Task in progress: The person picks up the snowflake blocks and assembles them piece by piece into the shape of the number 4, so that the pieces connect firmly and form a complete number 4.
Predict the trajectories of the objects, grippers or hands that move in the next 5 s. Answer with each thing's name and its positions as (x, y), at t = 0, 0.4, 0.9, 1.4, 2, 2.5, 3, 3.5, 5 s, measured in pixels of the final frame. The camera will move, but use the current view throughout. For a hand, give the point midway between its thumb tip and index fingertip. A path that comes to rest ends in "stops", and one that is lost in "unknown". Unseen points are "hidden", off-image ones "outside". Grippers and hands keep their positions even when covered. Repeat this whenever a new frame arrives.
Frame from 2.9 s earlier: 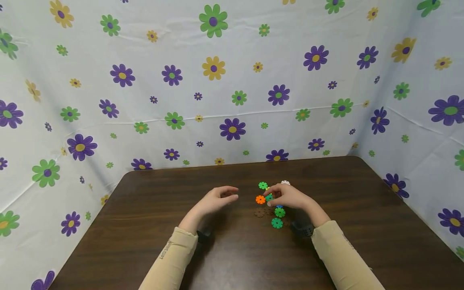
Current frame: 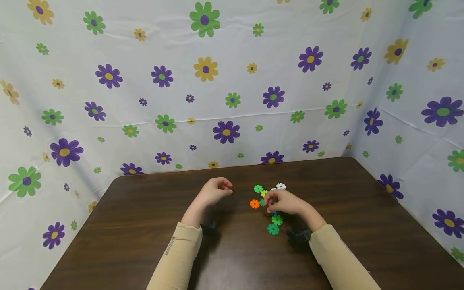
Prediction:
brown snowflake block: (233, 188) (226, 183) (225, 181) (228, 180) (228, 179) (229, 180) (229, 181) (232, 185) (221, 184)
brown snowflake block: (266, 207) (260, 181) (246, 177) (237, 178) (236, 178) (235, 178) (235, 178) (235, 181) (228, 181)
left hand: (231, 191) (224, 184) (223, 183) (225, 182) (226, 181) (227, 181) (228, 183) (235, 185) (231, 184)
right hand: (266, 209) (260, 182) (247, 174) (241, 176) (238, 176) (238, 177) (237, 177) (235, 181) (253, 206)

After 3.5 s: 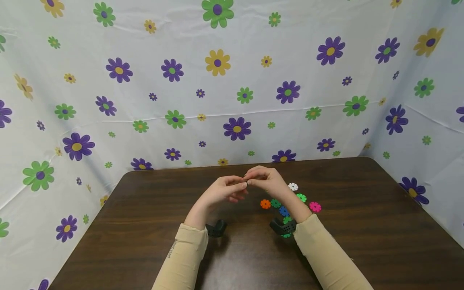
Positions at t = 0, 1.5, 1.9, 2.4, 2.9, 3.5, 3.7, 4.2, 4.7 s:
brown snowflake block: (242, 184) (231, 183) (231, 183) (232, 183) (233, 184) (234, 185) (234, 185) hidden hidden
orange snowflake block: (265, 204) (264, 203) (264, 201) (259, 183) (254, 172) (250, 176) stops
right hand: (246, 181) (264, 206) (264, 204) (259, 181) (257, 170) (252, 173) stops

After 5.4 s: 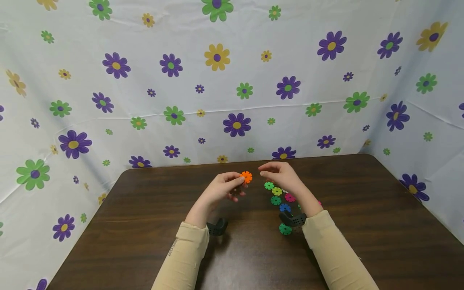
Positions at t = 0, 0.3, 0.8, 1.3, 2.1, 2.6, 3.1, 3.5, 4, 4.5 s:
light green snowflake block: (269, 185) (269, 185) (269, 186) (270, 186) (262, 170) (257, 168) (254, 170) stops
right hand: (260, 172) (269, 179) (268, 186) (269, 187) (263, 168) (259, 166) (256, 168) stops

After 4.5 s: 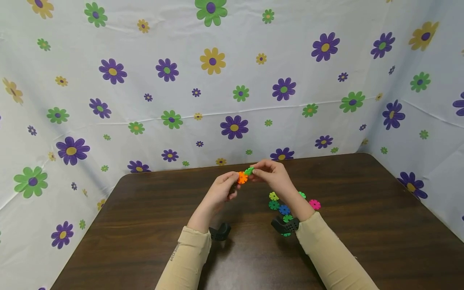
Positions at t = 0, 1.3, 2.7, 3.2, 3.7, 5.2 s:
orange snowflake block: (242, 177) (245, 181) (240, 186) (239, 186) (239, 186) (243, 188)
brown snowflake block: hidden hidden (278, 187) (278, 187) (277, 186) (253, 172)
left hand: (240, 179) (244, 178) (247, 179) (247, 179) (247, 179) (250, 182)
right hand: (252, 170) (252, 172) (277, 181) (276, 184) (277, 182) (255, 168)

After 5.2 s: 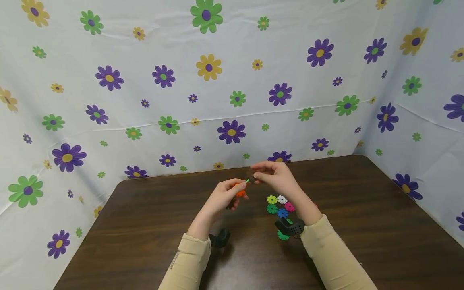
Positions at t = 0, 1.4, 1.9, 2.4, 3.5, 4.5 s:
right hand: (253, 172) (250, 174) (251, 174) (250, 175) (263, 174) (285, 192)

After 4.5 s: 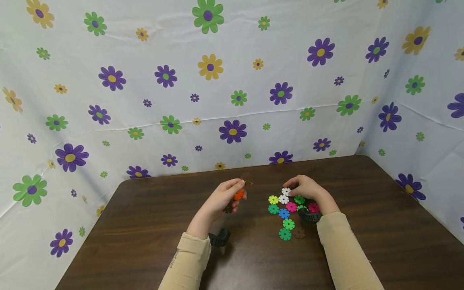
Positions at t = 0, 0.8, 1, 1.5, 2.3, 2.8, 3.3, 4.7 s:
white snowflake block: (286, 192) (283, 185) (280, 177) (262, 166) (255, 173) (253, 172) (254, 172) (252, 176)
right hand: (287, 192) (285, 184) (281, 175) (265, 164) (258, 170) (256, 171) (256, 171) (253, 173)

